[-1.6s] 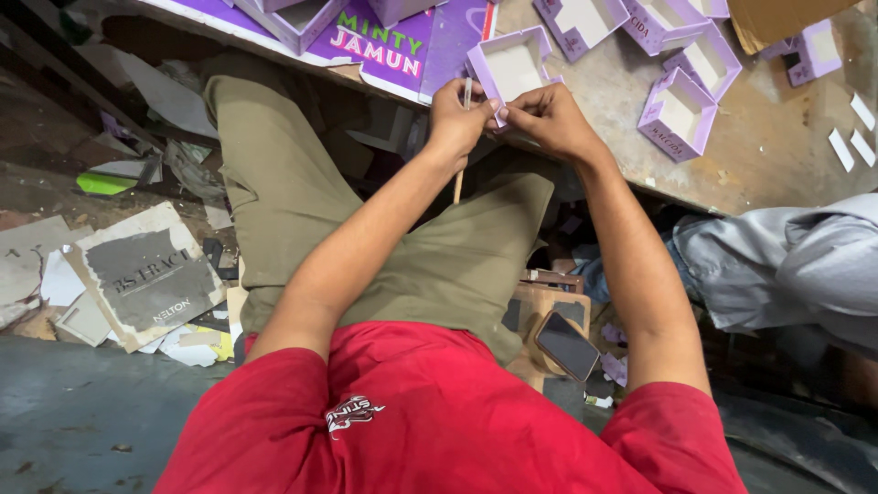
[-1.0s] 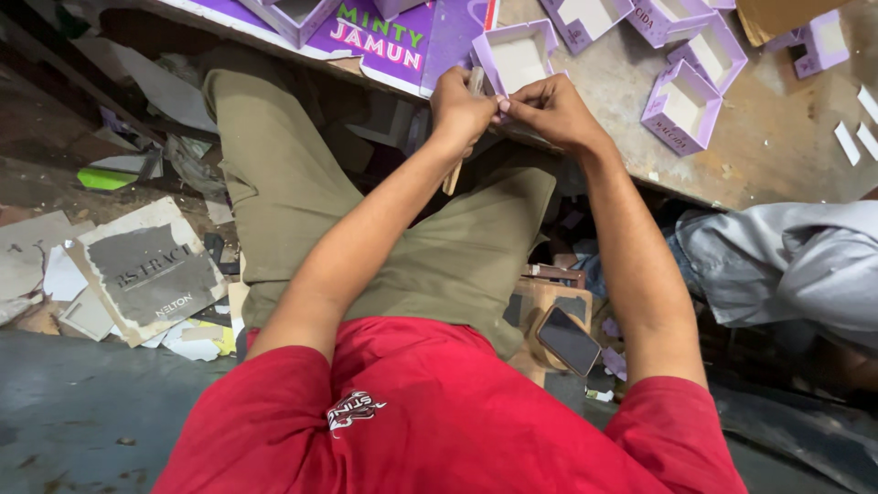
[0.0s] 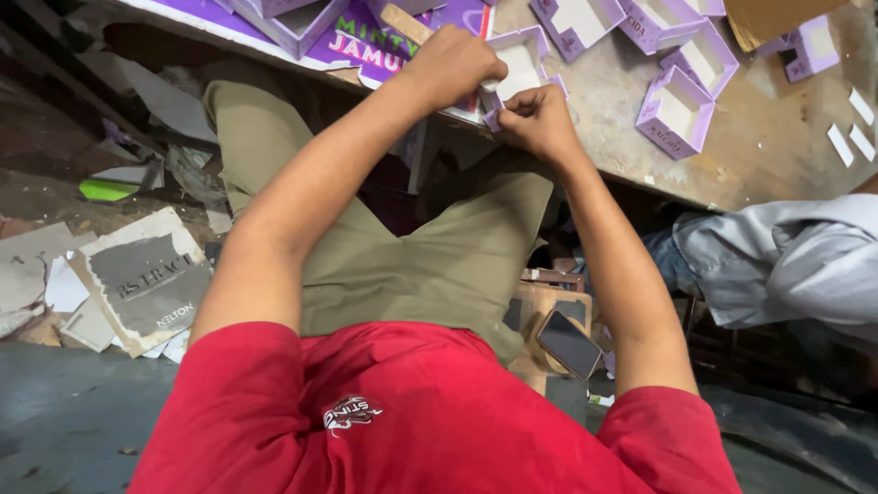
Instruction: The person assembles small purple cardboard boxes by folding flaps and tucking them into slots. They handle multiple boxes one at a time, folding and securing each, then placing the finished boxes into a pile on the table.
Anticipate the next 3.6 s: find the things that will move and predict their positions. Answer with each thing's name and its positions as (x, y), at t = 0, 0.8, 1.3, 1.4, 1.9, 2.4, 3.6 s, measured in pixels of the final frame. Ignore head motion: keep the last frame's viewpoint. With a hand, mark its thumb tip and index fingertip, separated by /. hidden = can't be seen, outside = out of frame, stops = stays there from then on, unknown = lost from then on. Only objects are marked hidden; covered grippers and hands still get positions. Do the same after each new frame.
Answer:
flat wooden folding stick: (434, 44) (423, 42) (457, 99) (471, 84) (484, 94) hidden (492, 156)
small purple cardboard box: (521, 69) (518, 86) (526, 82) (523, 113) (560, 73) (544, 74) (524, 101)
left hand: (486, 78)/(491, 79) (492, 64)/(497, 40) (482, 82)/(478, 50) (483, 81)/(484, 54) (490, 103)/(508, 74) (517, 119)/(515, 115) (480, 161)/(491, 153)
right hand: (500, 116)/(498, 120) (510, 127)/(511, 128) (559, 103)/(583, 106) (565, 103)/(579, 101) (581, 103)/(604, 58) (564, 105)/(579, 64) (568, 108)/(587, 91)

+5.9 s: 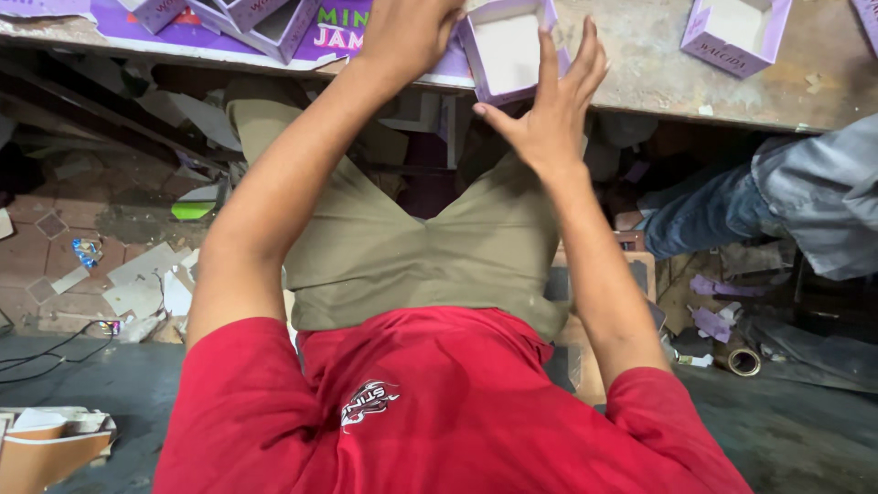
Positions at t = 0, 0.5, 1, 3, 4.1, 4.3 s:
flat wooden folding stick: hidden (498, 127) outside outside (433, 133) (454, 117)
small purple cardboard box: (510, 49) (515, 40) (524, 32) hidden hidden hidden
small purple cardboard box: outside outside outside outside (503, 12) (522, 29)
left hand: (461, 16)/(459, 8) (498, 128)/(526, 103) outside outside (435, 152)/(437, 132) (444, 126)/(448, 104)
right hand: (478, 106)/(542, 40) (491, 87)/(531, 58) (495, 86)/(540, 67) outside (532, 49)/(549, 35) (559, 60)/(574, 30)

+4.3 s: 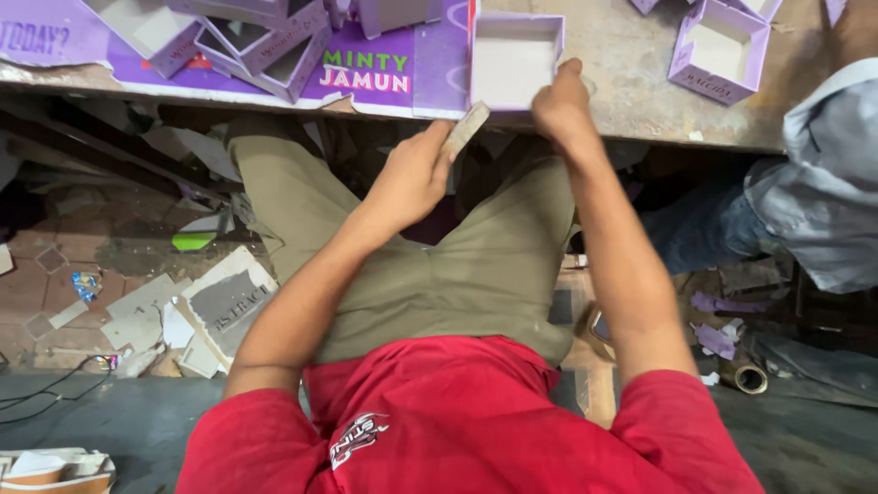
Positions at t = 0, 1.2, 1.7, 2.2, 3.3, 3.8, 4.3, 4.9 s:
flat wooden folding stick: (456, 143) hidden (507, 117) (482, 52) hidden hidden hidden (507, 92)
small purple cardboard box: (516, 62) (534, 69) (546, 61) (560, 51) (519, 94) (531, 80) stops
left hand: (447, 151)/(450, 131) (509, 104)/(527, 84) (496, 125)/(516, 99) (477, 71)/(487, 32) unknown
right hand: (552, 89)/(564, 61) (556, 36)/(554, 36) unknown

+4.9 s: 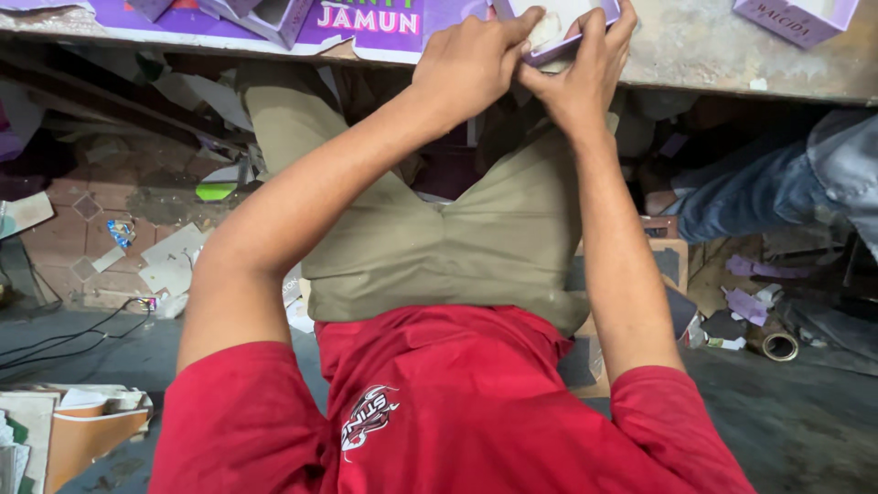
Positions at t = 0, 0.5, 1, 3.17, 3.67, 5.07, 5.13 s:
flat wooden folding stick: (532, 34) hidden hidden hidden hidden (516, 135) (543, 106)
small purple cardboard box: (558, 23) (558, 36) (555, 43) hidden hidden hidden hidden
right hand: (526, 63)/(580, 32) (526, 70)/(585, 22) (526, 77)/(583, 28) outside outside outside outside

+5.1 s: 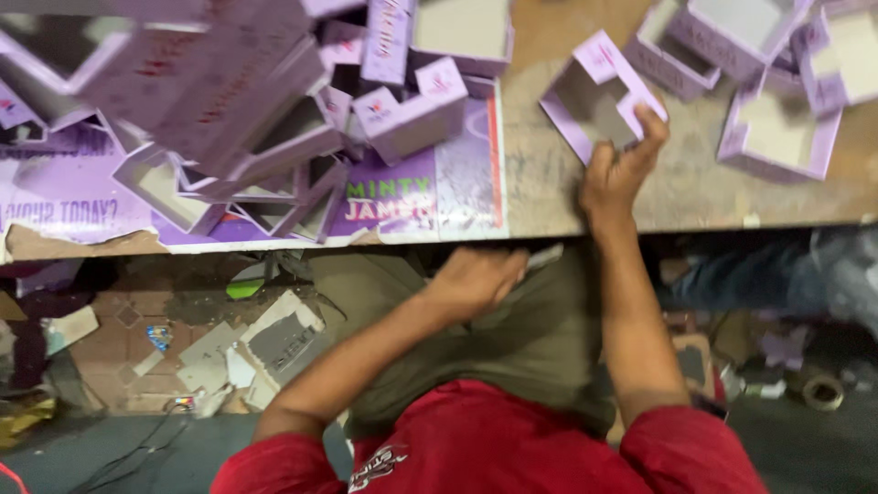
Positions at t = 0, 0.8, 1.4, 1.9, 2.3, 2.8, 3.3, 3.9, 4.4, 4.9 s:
flat wooden folding stick: (528, 262) (530, 164) (531, 95) (562, 155) (539, 147) (503, 136) (540, 160) (581, 186) (557, 166) (528, 142)
small purple cardboard box: (602, 102) (601, 99) (590, 96) (585, 98) (587, 106) (575, 137) (577, 139) (572, 138) (577, 139) (535, 177)
left hand: (510, 269)/(515, 254) (553, 167)/(554, 158) (521, 112)/(535, 80) (541, 166)/(568, 142) (521, 150)/(548, 127) (483, 165)/(502, 119) (541, 197)/(567, 155) (569, 199)/(584, 162) (477, 137)/(479, 104) (535, 151)/(546, 111)
right hand: (610, 148)/(640, 111) (619, 131)/(628, 112) (611, 122)/(618, 103) (610, 121)/(617, 104) (633, 121)/(637, 98) (556, 193)/(631, 114) (565, 167)/(621, 135) (571, 181)/(612, 149) (556, 196)/(593, 160) (562, 184)/(545, 175)

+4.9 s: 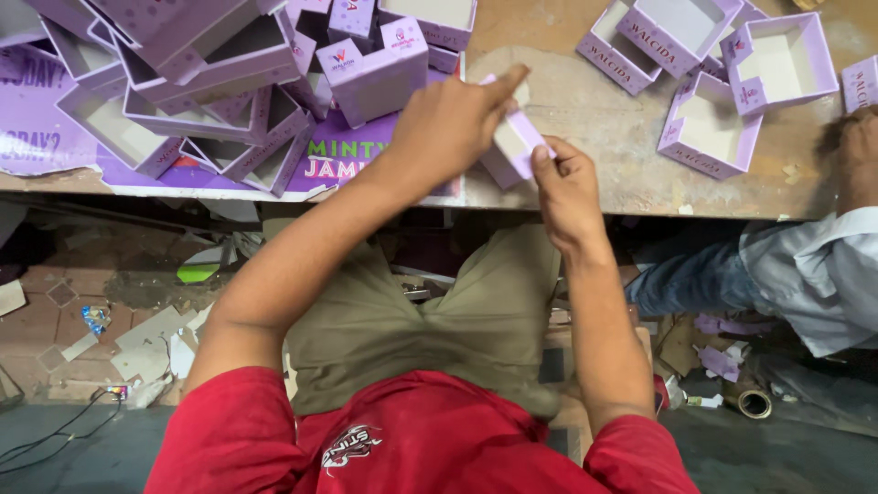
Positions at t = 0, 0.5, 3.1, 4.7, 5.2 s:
flat wooden folding stick: (505, 99) (529, 140) hidden (403, 243) hidden
small purple cardboard box: (510, 141) (491, 105) hidden hidden hidden
small purple cardboard box: (680, 26) (680, 26) (680, 26) (549, 67) (524, 110)
left hand: (511, 107)/(522, 70) (514, 155)/(538, 116) unknown
right hand: (535, 147)/(520, 141) (521, 157)/(511, 147) (530, 197)/(529, 190) (601, 47)/(600, 19) (551, 157)/(575, 117)

